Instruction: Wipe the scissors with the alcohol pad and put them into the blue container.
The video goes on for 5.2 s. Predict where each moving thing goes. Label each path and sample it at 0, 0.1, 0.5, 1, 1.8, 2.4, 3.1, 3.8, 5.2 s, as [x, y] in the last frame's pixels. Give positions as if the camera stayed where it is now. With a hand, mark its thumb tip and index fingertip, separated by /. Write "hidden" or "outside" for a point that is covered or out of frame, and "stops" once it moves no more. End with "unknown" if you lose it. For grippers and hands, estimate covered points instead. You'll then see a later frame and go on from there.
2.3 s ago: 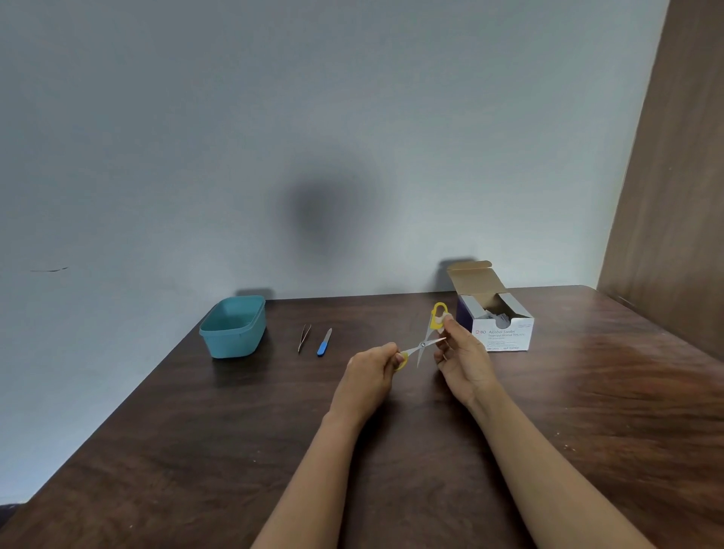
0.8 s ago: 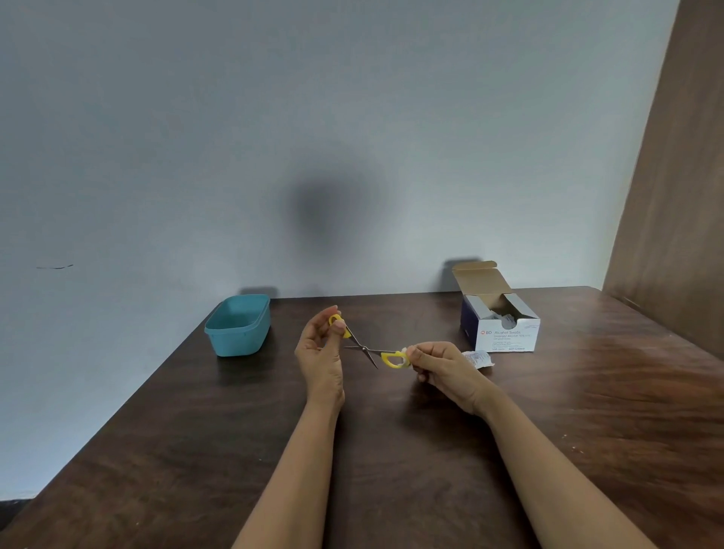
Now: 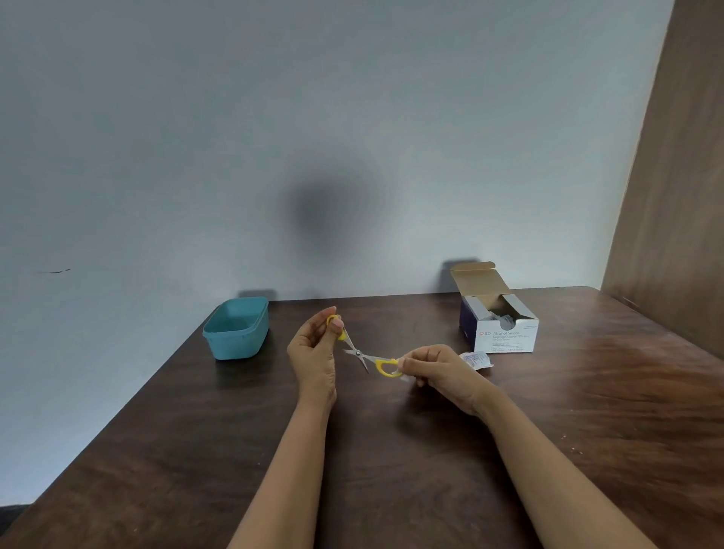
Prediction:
yellow-handled scissors: [359, 353] [356, 354] [386, 314] [389, 312] [377, 310] [374, 312] [377, 317] [409, 326] [392, 320]
white alcohol pad: [402, 371] [396, 378] [405, 351] [402, 350] [387, 341] [382, 345] [383, 349] [404, 333] [393, 344]
left hand: [339, 321]/[332, 310] [343, 319]/[337, 306] [353, 308]/[334, 290] [392, 339]/[400, 362] [375, 334]/[383, 356] [374, 336]/[376, 361] [373, 337]/[371, 359] [402, 348]/[389, 363] [390, 343]/[378, 356]
right hand: [395, 365]/[393, 374] [389, 373]/[390, 382] [401, 350]/[395, 359] [401, 346]/[394, 355] [384, 340]/[384, 345] [381, 350]/[381, 351] [381, 353]/[381, 355] [403, 329]/[403, 334] [390, 343]/[389, 349]

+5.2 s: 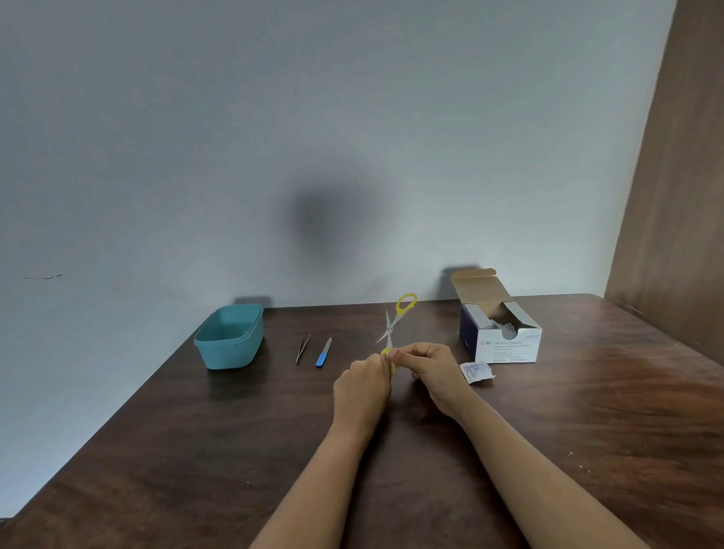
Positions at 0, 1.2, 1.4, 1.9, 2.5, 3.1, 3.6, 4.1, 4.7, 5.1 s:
yellow-handled scissors: [390, 329] [408, 338] [411, 342] [413, 343] [412, 341] [406, 340] [412, 336] [411, 335] [407, 331] [377, 330]
white alcohol pad: [391, 354] [407, 338] [411, 337] [417, 334] [423, 325] [409, 328] [429, 317] [430, 310] [433, 300] [407, 325]
left hand: [388, 353]/[375, 367] [401, 358]/[388, 373] [404, 361]/[390, 376] [405, 363]/[391, 376] [405, 362]/[391, 377] [402, 358]/[391, 371] [404, 369]/[389, 392] [400, 362]/[389, 386] [400, 353]/[391, 375] [374, 345]/[377, 376]
right hand: [388, 353]/[387, 359] [407, 334]/[407, 343] [417, 329]/[414, 343] [418, 329]/[420, 335] [424, 324]/[424, 328] [408, 328]/[408, 331] [429, 314]/[429, 319] [433, 309]/[429, 317] [436, 296]/[424, 302] [408, 321]/[402, 340]

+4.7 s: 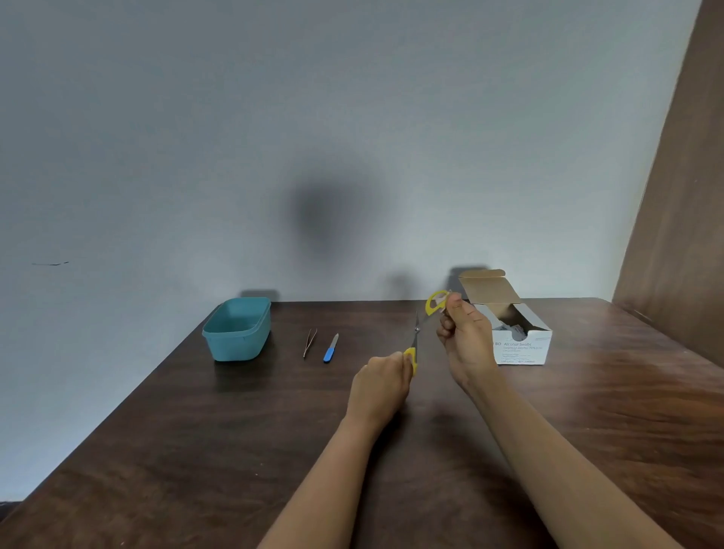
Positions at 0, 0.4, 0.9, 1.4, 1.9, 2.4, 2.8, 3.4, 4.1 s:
yellow-handled scissors: [417, 329] [387, 327] [388, 337] [396, 337] [403, 342] [414, 352] [407, 348] stops
white alcohol pad: [445, 299] [418, 324] [408, 343] [411, 341] [412, 340] [412, 331] [405, 340] [409, 333] [411, 342]
left hand: [409, 351]/[400, 373] [383, 342]/[386, 374] [382, 343]/[382, 371] [389, 347]/[385, 364] [395, 349]/[389, 364] [402, 358]/[396, 372] [392, 351]/[385, 362] [398, 365]/[391, 377] [397, 353]/[388, 370]
right hand: [448, 295]/[436, 301] [418, 319]/[412, 338] [406, 340]/[405, 348] [408, 342]/[409, 344] [407, 340]/[409, 345] [409, 327]/[411, 339] [400, 340]/[405, 343] [407, 330]/[409, 337] [408, 340]/[408, 348]

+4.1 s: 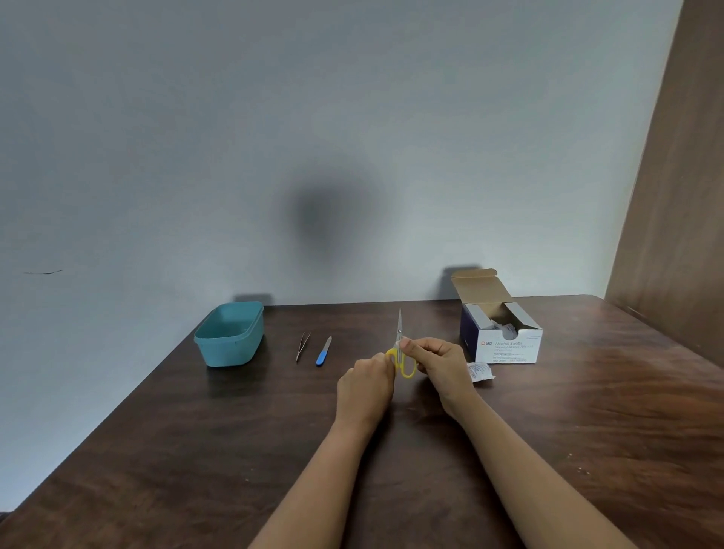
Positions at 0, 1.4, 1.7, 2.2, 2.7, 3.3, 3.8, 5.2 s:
yellow-handled scissors: [399, 351] [386, 342] [402, 350] [380, 338] [368, 336] [278, 289] [226, 323] hidden
white alcohol pad: [402, 343] [402, 348] [406, 343] [396, 347] [382, 349] [383, 342] [343, 344] [359, 329]
left hand: [388, 354]/[380, 371] [378, 348]/[373, 367] [393, 354]/[383, 370] [372, 345]/[371, 371] [363, 349]/[375, 378] [258, 286]/[254, 306] [204, 305]/[199, 309] [291, 292]/[280, 296]
right hand: [399, 341]/[398, 349] [399, 347]/[399, 354] [405, 344]/[402, 346] [397, 344]/[393, 349] [381, 351]/[382, 345] [381, 338]/[382, 346] [342, 339]/[342, 346] [360, 324]/[359, 328]

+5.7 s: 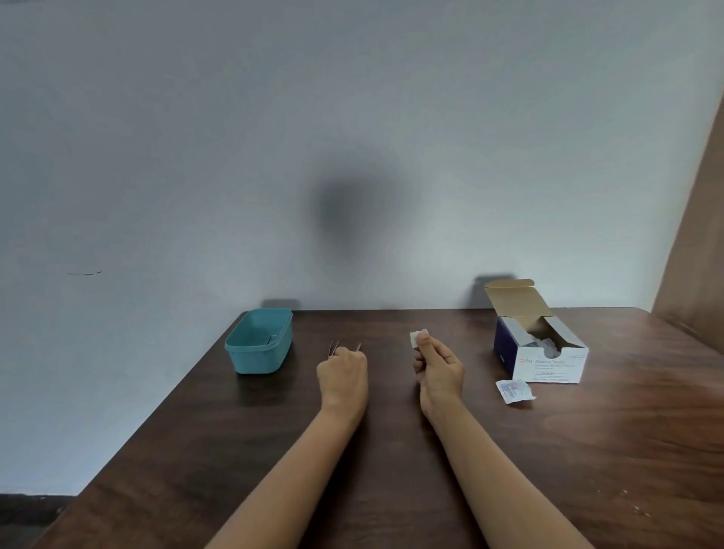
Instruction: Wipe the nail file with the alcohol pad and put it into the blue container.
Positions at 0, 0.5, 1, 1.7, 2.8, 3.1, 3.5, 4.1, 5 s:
white alcohol pad: [416, 338] [429, 338] [447, 360] [449, 361] [453, 366] [448, 364] [448, 363] [449, 362] [425, 375]
blue-handled nail file: [358, 350] [379, 357] [419, 370] [426, 383] [431, 388] [428, 387] [428, 388] [428, 388] [425, 376]
left hand: [347, 358]/[347, 354] [368, 369]/[372, 376] [402, 389]/[408, 398] [411, 398]/[415, 406] [415, 402]/[419, 408] [411, 399]/[415, 409] [413, 397]/[416, 404] [416, 397]/[418, 405] [415, 391]/[421, 420]
right hand: [418, 335]/[416, 337] [431, 337]/[429, 336] [447, 361]/[445, 358] [452, 366]/[444, 363] [450, 366]/[448, 363] [445, 366]/[442, 362] [445, 362]/[442, 363] [445, 362]/[443, 364] [426, 378]/[416, 375]

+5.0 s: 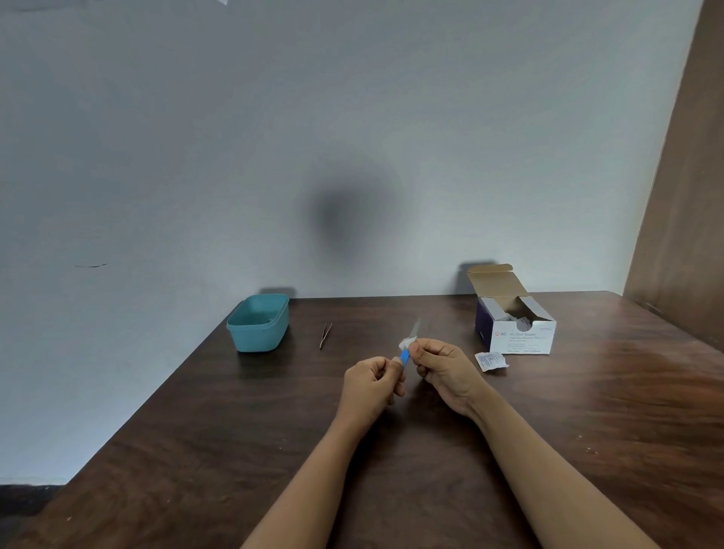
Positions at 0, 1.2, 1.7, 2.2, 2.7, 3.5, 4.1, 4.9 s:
white alcohol pad: [407, 344] [418, 339] [436, 332] [430, 337] [432, 332] [409, 346] [413, 344] [404, 348]
blue-handled nail file: [408, 346] [416, 352] [424, 359] [419, 360] [419, 358] [410, 349] [413, 349] [408, 345]
left hand: [398, 357]/[403, 383] [410, 363]/[407, 380] [415, 372]/[411, 384] [410, 370]/[406, 384] [411, 368]/[409, 385] [407, 363]/[411, 386] stops
right hand: [408, 347]/[400, 345] [419, 337]/[417, 340] [435, 329]/[435, 333] [430, 334]/[426, 336] [429, 330]/[428, 334] [411, 348]/[402, 350] [412, 348]/[401, 351] [405, 351]/[399, 351]

